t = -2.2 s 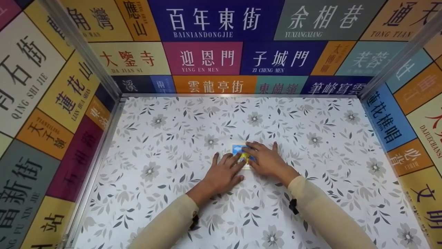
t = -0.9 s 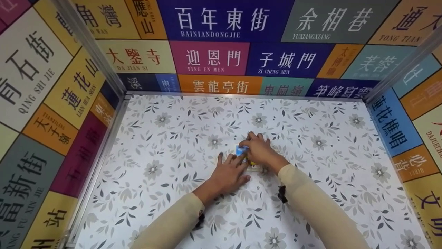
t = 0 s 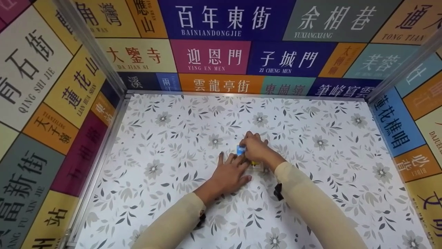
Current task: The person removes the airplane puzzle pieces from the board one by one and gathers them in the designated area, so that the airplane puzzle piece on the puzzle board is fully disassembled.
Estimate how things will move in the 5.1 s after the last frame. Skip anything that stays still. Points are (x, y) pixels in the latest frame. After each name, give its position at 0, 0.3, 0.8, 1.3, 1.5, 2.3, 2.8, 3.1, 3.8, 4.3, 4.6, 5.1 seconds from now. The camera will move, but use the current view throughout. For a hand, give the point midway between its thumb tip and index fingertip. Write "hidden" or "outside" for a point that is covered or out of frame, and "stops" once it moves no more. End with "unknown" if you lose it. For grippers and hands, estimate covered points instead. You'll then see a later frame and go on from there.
blue puzzle piece with white cloud: (241, 150) (241, 150) (241, 150) (238, 150) (238, 150) (248, 147) (269, 155) (278, 156) (283, 155) (283, 153) (283, 153) hidden
right hand: (248, 146) (248, 145) (249, 145) (245, 143) (245, 144) (254, 142) (277, 149) (284, 151) (289, 149) (288, 148) (287, 149) (279, 148)

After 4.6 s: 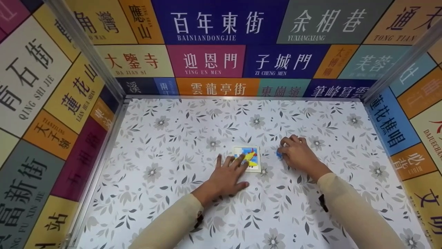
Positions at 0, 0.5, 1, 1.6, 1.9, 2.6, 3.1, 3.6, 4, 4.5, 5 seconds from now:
right hand: (284, 150) (276, 149) (262, 149) (248, 150) (246, 151) (246, 151) (247, 151) (246, 149) stops

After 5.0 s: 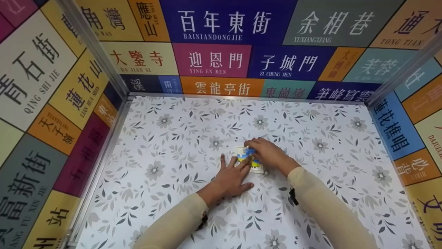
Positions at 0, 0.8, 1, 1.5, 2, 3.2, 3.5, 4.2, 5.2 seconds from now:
blue sky puzzle piece: (250, 151) (249, 151) (248, 151) (247, 151) (247, 153) (257, 152) (269, 153) (296, 154) (295, 155)
right hand: (252, 147) (253, 146) (253, 146) (250, 146) (250, 148) (260, 144) (273, 146) (298, 153) (297, 154)

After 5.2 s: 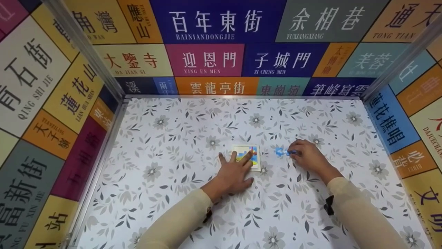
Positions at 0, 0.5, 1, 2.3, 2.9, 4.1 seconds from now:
blue puzzle piece with red and yellow airplane tail: (253, 149) (253, 149) (253, 149) (253, 151) (254, 150) (279, 150)
right hand: (293, 151) (293, 152) (286, 146) (257, 148) (257, 147) (283, 146)

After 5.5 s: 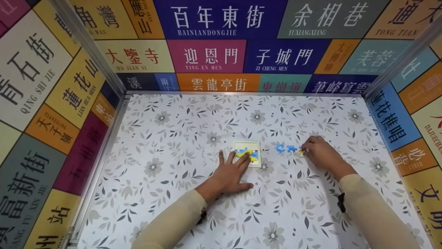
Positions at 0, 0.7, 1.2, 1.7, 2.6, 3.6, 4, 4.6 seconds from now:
right hand: (307, 149) (307, 148) (298, 145) (280, 142) (250, 146) (245, 145) stops

